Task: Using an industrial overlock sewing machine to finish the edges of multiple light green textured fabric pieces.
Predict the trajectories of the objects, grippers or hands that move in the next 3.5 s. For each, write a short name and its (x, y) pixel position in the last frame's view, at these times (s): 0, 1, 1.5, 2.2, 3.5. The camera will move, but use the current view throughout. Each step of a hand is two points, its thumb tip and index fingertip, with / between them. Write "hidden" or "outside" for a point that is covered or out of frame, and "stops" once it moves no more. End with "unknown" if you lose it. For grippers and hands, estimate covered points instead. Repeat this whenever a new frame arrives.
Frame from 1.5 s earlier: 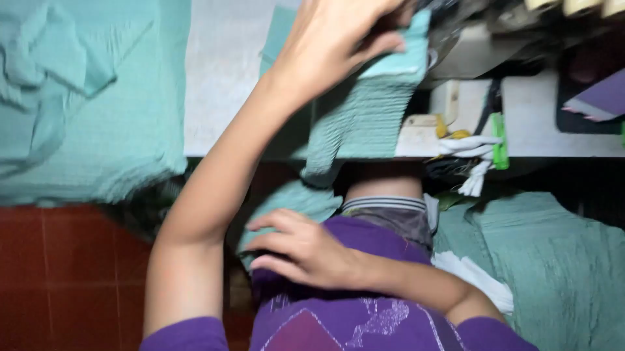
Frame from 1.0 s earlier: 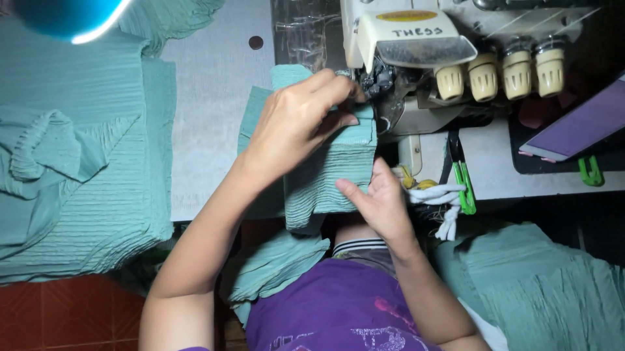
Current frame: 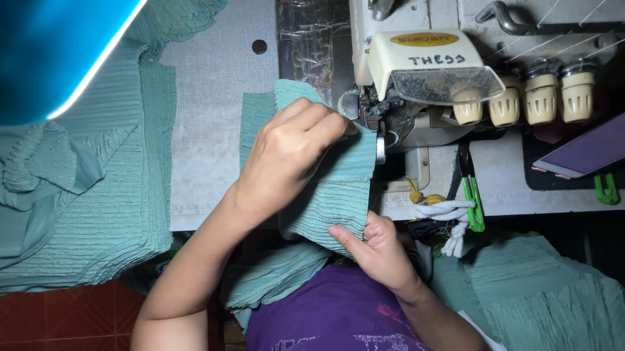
light green pleated fabric panel: (327, 190) (326, 179) (339, 180) (338, 183) (309, 163)
light green folded fabric strip: (350, 158) (325, 142) (341, 131) (320, 132) (307, 132)
left hand: (336, 130)/(335, 136) (355, 176)/(350, 153) (350, 138)/(340, 136) (354, 135)/(358, 135) (358, 166)/(369, 145)
right hand: (332, 229)/(329, 213) (349, 227)/(346, 202) (352, 226)/(350, 196) (350, 227)/(350, 200) (349, 230)/(348, 214)

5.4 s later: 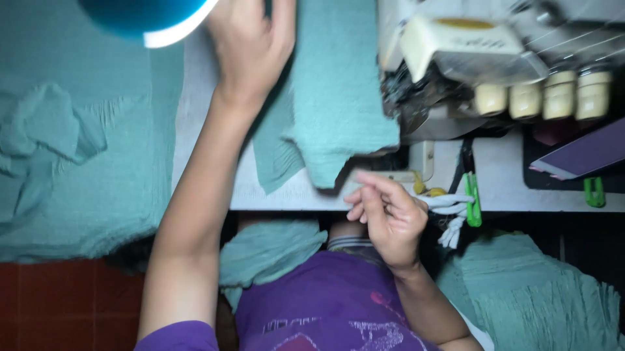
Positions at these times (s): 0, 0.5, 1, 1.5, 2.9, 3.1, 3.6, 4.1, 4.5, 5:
light green pleated fabric panel: hidden (329, 126) (329, 126) (329, 126) (330, 46) (328, 39) (333, 44) (331, 47) (330, 46) (327, 36)
light green folded fabric strip: hidden (264, 248) (262, 256) (278, 274) (375, 126) (375, 129) (381, 124) (387, 126) (386, 127) (379, 124)
right hand: (361, 191)/(357, 174) (288, 227)/(285, 225) (263, 267)/(260, 258) (328, 271)/(328, 268) (438, 142)/(421, 132) (435, 141)/(399, 132) stops

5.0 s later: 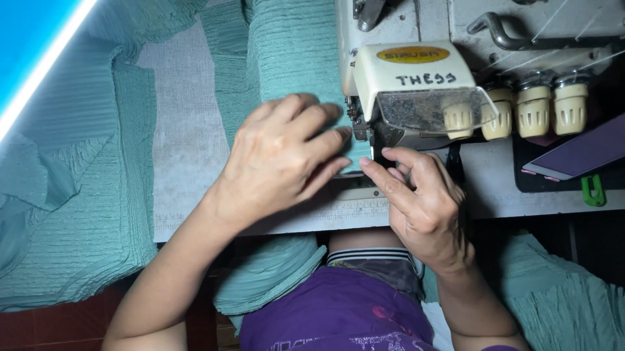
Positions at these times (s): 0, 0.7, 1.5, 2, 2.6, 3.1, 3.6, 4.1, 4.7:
light green pleated fabric panel: (293, 59) (295, 51) (291, 31) stops
light green folded fabric strip: (344, 151) (309, 84) (289, 84) stops
light green pleated fabric panel: (34, 180) (34, 180) outside (265, 253) (290, 171) (262, 250) (282, 188) (311, 183) (310, 176)
left hand: (355, 162)/(336, 134) (324, 108)/(302, 61) outside (219, 254)/(209, 242) (221, 178)/(200, 131) (171, 299)/(207, 268) (244, 118)/(205, 89) (336, 162)/(353, 127) (324, 167)/(336, 120)
right hand: (400, 165)/(364, 159) (364, 239)/(349, 238) (276, 296)/(253, 302) (265, 241)/(265, 233) (368, 182)/(384, 178) (310, 305)/(314, 300) (374, 184)/(396, 146) (370, 198)/(395, 156) (338, 212)/(335, 191)

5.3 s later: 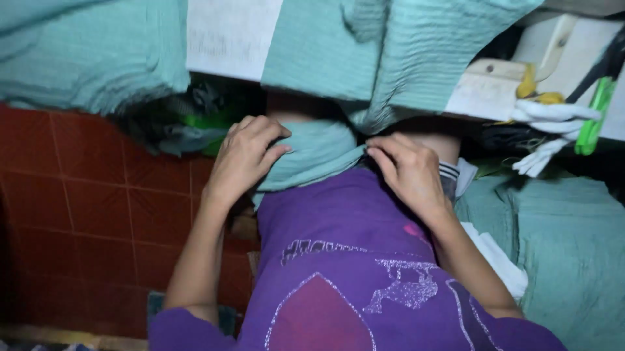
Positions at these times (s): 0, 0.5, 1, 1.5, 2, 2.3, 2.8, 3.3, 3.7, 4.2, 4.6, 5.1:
light green pleated fabric panel: (381, 54) (381, 54) (381, 54) (381, 54) (381, 54) (381, 54) (381, 54) (436, 46) (435, 48) (449, 42) (445, 28) (449, 33)
light green folded fabric strip: (312, 151) (308, 157) (320, 166) (438, 12) (464, 7) outside (583, 18) outside outside outside outside outside
left hand: (290, 150)/(289, 141) (301, 164)/(294, 163) (311, 182)/(302, 179) (396, 111)/outside (406, 75)/outside outside outside outside outside outside outside outside
right hand: (369, 151)/(365, 147) (321, 160)/(319, 143) (341, 194)/(336, 170) (465, 128)/(420, 118) (506, 61)/(471, 51) outside outside/(583, 10) (465, 52)/(466, 21) (455, 76)/(457, 44) (477, 59)/(479, 31) (484, 61)/(481, 34) (479, 63)/(474, 37)

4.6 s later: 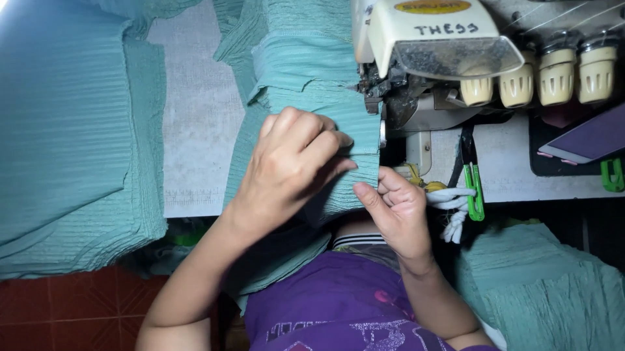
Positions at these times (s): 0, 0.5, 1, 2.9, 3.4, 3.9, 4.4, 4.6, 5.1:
light green pleated fabric panel: (327, 171) (333, 172) (291, 173) hidden (303, 117) (303, 117) (303, 117) (303, 117) (298, 50)
light green folded fabric strip: (352, 135) (350, 118) (319, 129) hidden hidden hidden hidden hidden hidden
light green folded fabric strip: hidden hidden hidden hidden (265, 254) (276, 250) (313, 169) (319, 130) (347, 124)
left hand: (358, 165)/(342, 145) (356, 126)/(344, 125) (367, 155)/(375, 132) unknown
right hand: (356, 187)/(352, 170) (355, 187)/(349, 171) (361, 198)/(365, 204) (336, 222)/(331, 216) (283, 252)/(282, 249) (284, 268)/(291, 264) (378, 174)/(378, 165) (386, 119)/(388, 116) (431, 123)/(420, 115)

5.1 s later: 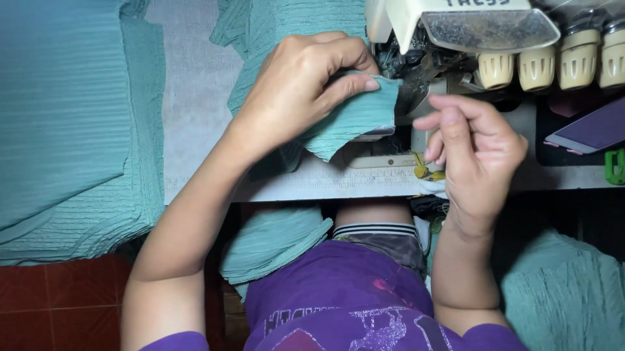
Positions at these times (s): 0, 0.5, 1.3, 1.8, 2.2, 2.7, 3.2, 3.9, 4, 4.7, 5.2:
light green pleated fabric panel: (308, 29) (308, 27) (320, 17) (313, 17) (315, 53) (305, 93) (305, 93) (305, 93) (305, 93) hidden hidden
light green folded fabric strip: (356, 109) (359, 105) (364, 115) (364, 114) (345, 53) (318, 46) (318, 46) (318, 46) (318, 46) hidden hidden
light green pleated fabric panel: (61, 102) (61, 102) (61, 102) (61, 102) (61, 102) (61, 102) (25, 154) (240, 326) (300, 203) (323, 133) (323, 165)
left hand: (378, 83)/(365, 79) (375, 79)/(360, 75) (376, 73)/(366, 89) (376, 80)/(364, 81) (361, 66)/(351, 35) (192, 123)/(147, 103) (77, 194)/(81, 196) outside (294, 188)/(282, 174) (320, 53)/(297, 50) (250, 259)/(246, 254)
right hand: (446, 108)/(433, 100) (428, 129)/(405, 116) (417, 127)/(388, 116) (420, 127)/(388, 115) (420, 123)/(391, 107) (328, 244)/(309, 238) (138, 246)/(95, 196) outside/(380, 326) (418, 236)/(406, 228) (368, 162)/(346, 155) (329, 244)/(331, 241)

